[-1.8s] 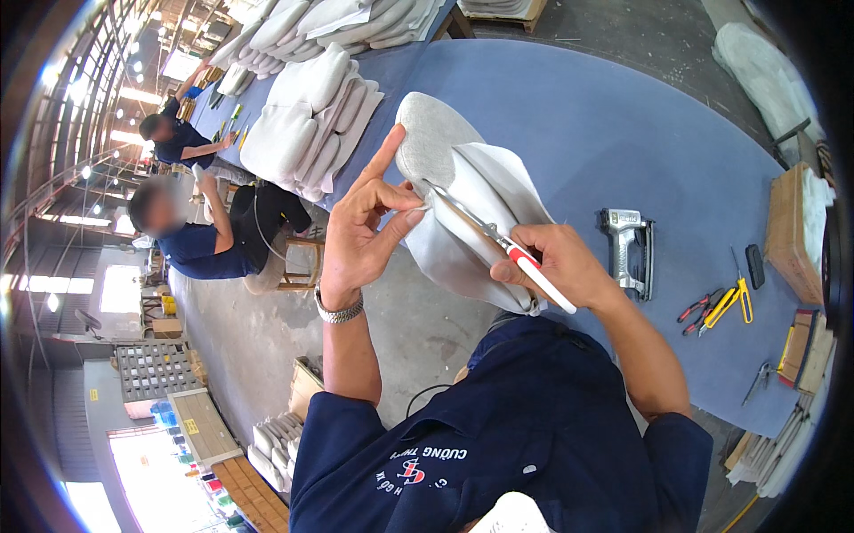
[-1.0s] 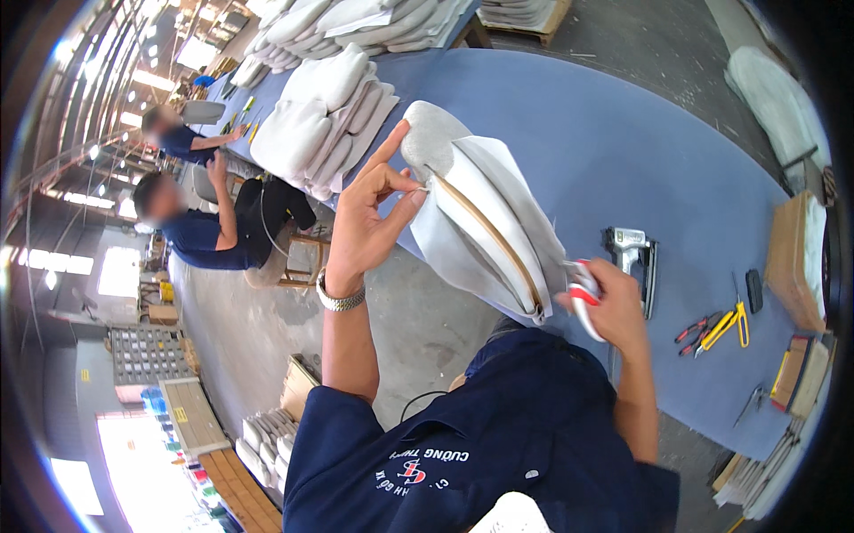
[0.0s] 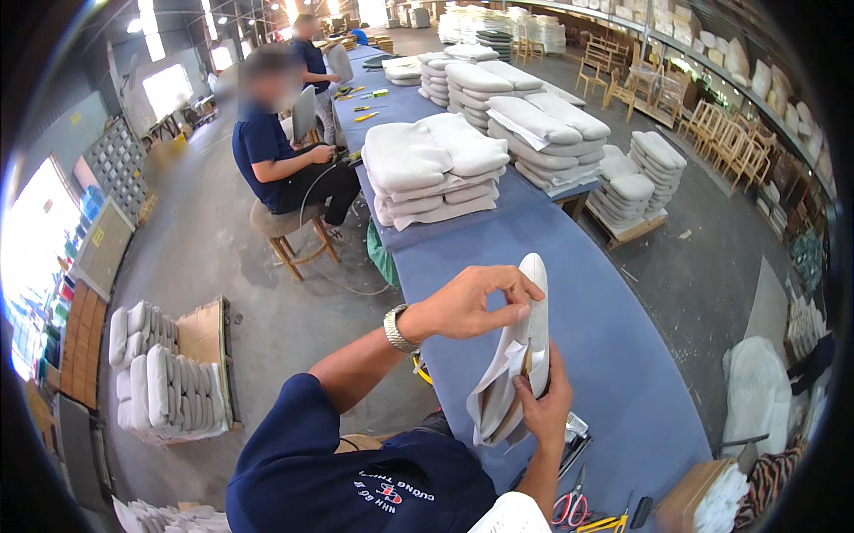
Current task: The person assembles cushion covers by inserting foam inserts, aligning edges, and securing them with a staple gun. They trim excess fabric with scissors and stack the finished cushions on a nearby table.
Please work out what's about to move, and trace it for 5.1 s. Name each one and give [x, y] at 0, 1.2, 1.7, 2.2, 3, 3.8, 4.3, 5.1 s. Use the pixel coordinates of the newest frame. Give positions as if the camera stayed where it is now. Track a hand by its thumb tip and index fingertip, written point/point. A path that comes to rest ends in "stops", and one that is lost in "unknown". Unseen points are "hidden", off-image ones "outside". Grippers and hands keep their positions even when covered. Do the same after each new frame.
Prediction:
grey upholstered cushion panel: [518, 357] [557, 354] [546, 344] [538, 353] [549, 354] [549, 363] [546, 345] [548, 360]
left hand: [525, 314]/[522, 311] [468, 344]/[479, 355] [481, 359]/[478, 352] [476, 403]/[472, 375] [473, 406]/[481, 375] [477, 412]/[480, 383] [469, 397]/[476, 370] [476, 397]/[475, 378]
right hand: [519, 378]/[548, 338] [498, 339]/[501, 323] [490, 364]/[492, 356] [485, 392]/[489, 386] [482, 386]/[493, 382] [480, 387]/[492, 389] [476, 373]/[486, 376] [482, 404]/[485, 397]

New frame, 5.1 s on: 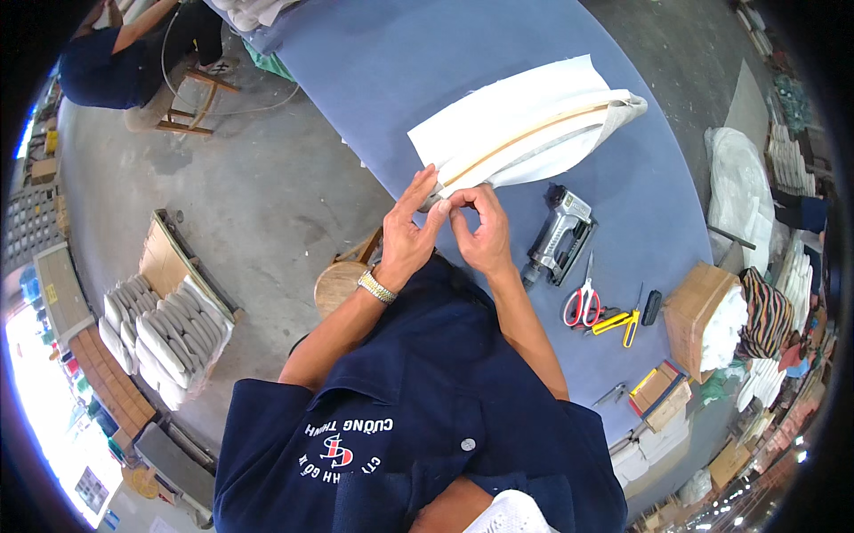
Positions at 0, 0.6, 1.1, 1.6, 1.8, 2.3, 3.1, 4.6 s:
grey upholstered cushion panel: [531, 133] [525, 141] [524, 146] [522, 147] [523, 143] [523, 145] [513, 128] [518, 139]
silver pneumatic staple gun: [562, 236] [564, 230] [578, 248] [504, 236] [491, 235] [474, 231] [475, 217] [477, 228]
left hand: [442, 201]/[432, 173] [448, 201]/[426, 171] [453, 207]/[440, 179] [448, 208]/[443, 176] [439, 208]/[443, 172] [433, 212]/[442, 174] [422, 197]/[431, 157] [438, 212]/[432, 164]
right hand: [453, 208]/[454, 200] [540, 243]/[566, 233] [560, 255]/[575, 245] [486, 258]/[496, 238] [478, 259]/[486, 239] [471, 257]/[478, 225] [467, 238]/[472, 215] [468, 252]/[476, 226]

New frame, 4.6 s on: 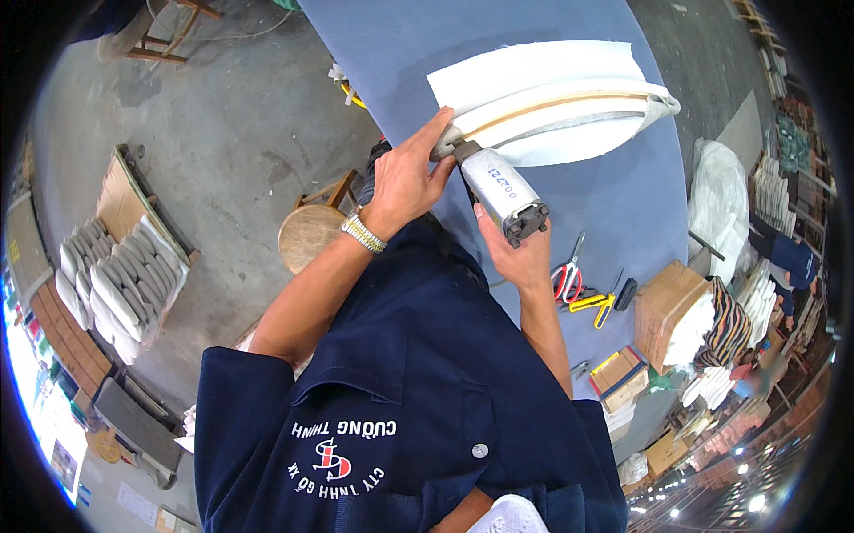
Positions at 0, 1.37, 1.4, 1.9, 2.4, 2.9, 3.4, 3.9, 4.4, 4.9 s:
grey upholstered cushion panel: [551, 107] [552, 140] [556, 137] [548, 144] [547, 115] [529, 89] [491, 130] [500, 116] [555, 92] [614, 138]
silver pneumatic staple gun: [499, 192] [545, 223] [550, 225] [542, 264] stops
left hand: [444, 164]/[450, 111] [452, 203]/[438, 149] [452, 204]/[440, 149] [440, 194]/[430, 157] [434, 145]/[434, 114] [385, 102]/[398, 71] [340, 142]/[375, 95] [352, 124]/[387, 81] [373, 124]/[404, 89] [532, 25]/[587, 14]
right hand: [477, 214]/[489, 188] [525, 235]/[548, 224] [529, 226]/[549, 214] [606, 159]/[596, 154] [625, 130]/[638, 137] [618, 114]/[624, 104] [580, 185]/[588, 196] [593, 179]/[588, 185] [680, 162]/[664, 162] [662, 204]/[654, 186]

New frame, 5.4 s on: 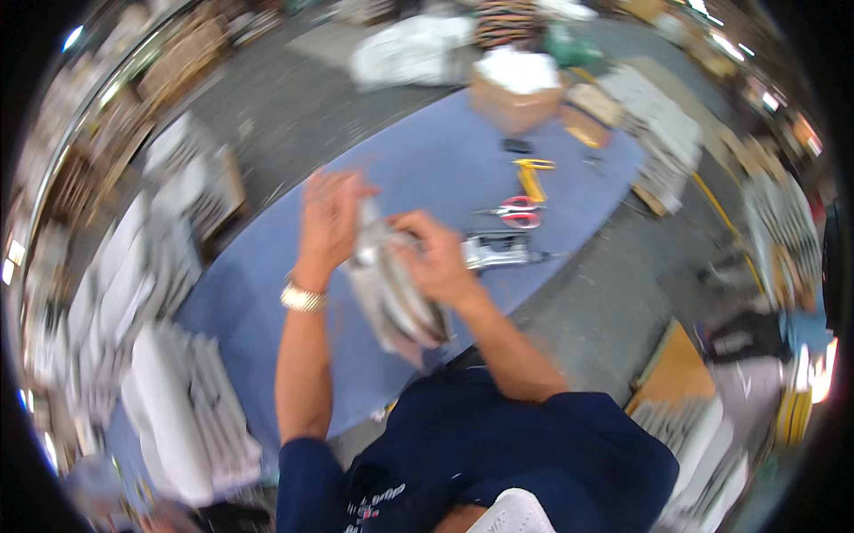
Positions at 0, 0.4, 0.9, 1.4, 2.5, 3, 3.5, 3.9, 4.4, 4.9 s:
grey upholstered cushion panel: [394, 286] [411, 285] [367, 270] [399, 281] [441, 294] [431, 270] [399, 207] [409, 219] [416, 210] [420, 220]
left hand: [350, 184]/[363, 196] [393, 237]/[376, 211] [297, 288]/[269, 278] [394, 368]/[371, 352] [441, 370]/[409, 367] [410, 308]/[371, 288] [422, 295]/[397, 302] [426, 298]/[399, 283] [433, 289]/[424, 258] [429, 274]/[423, 283]
right hand: [387, 246]/[387, 233] [398, 231]/[392, 231] [290, 278]/[301, 257] [393, 330]/[385, 311] [429, 359]/[421, 358] [380, 261]/[385, 265] [397, 278]/[397, 275] [406, 263]/[393, 262] [418, 235]/[404, 234] [501, 217]/[495, 203]

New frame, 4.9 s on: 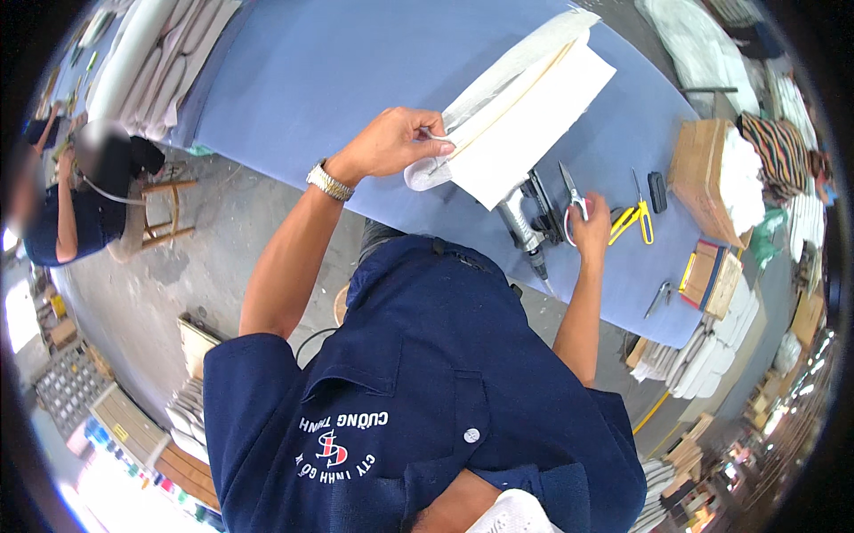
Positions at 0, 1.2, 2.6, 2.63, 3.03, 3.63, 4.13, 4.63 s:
grey upholstered cushion panel: [518, 107] [503, 95] [506, 114] [505, 113] [493, 112] stops
red and white scissors: [575, 203] [592, 157] [520, 150] [520, 147] [504, 143] [503, 146] [499, 147] [498, 138]
left hand: [451, 150]/[438, 148] [442, 134]/[436, 134] [457, 143]/[449, 148] [458, 143]/[449, 149] [451, 134]/[442, 140] [454, 134]/[446, 141] [453, 129]/[445, 139] [439, 119]/[432, 128]
right hand: [573, 205]/[586, 192] [580, 190]/[594, 147] [536, 176]/[530, 136] [534, 175]/[527, 135] [519, 168]/[514, 129] [521, 170]/[520, 133] [514, 164]/[505, 131] [514, 155]/[509, 120]

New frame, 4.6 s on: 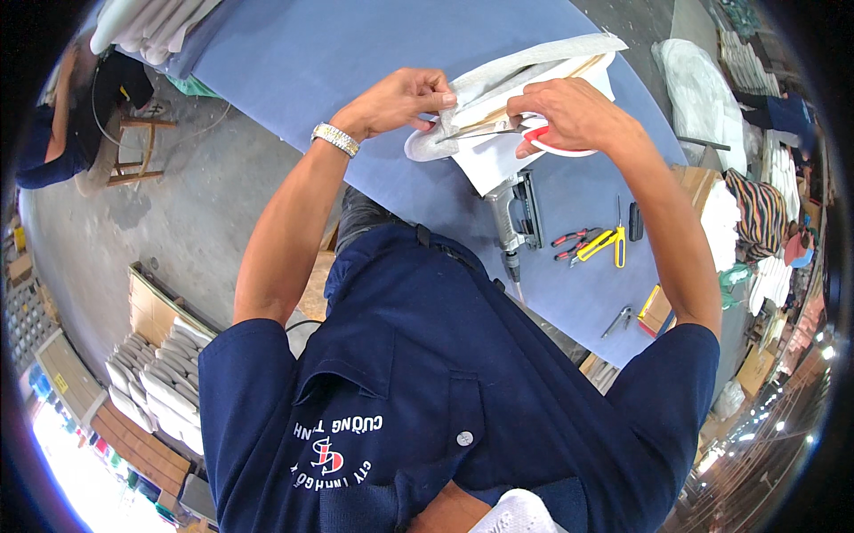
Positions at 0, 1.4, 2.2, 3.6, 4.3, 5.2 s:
grey upholstered cushion panel: [507, 107] [511, 100] [445, 35] [377, 46] [403, 44] [426, 181]
red and white scissors: [518, 131] [517, 128] [567, 227] stops
left hand: [458, 100]/[447, 108] [444, 166]/[431, 115] outside outside outside [542, 139]/[545, 128]
right hand: [523, 152]/[525, 119] [518, 155]/[515, 119] [562, 224]/[576, 207] [344, 245]/[328, 220] [438, 56]/outside [514, 168]/[509, 173]

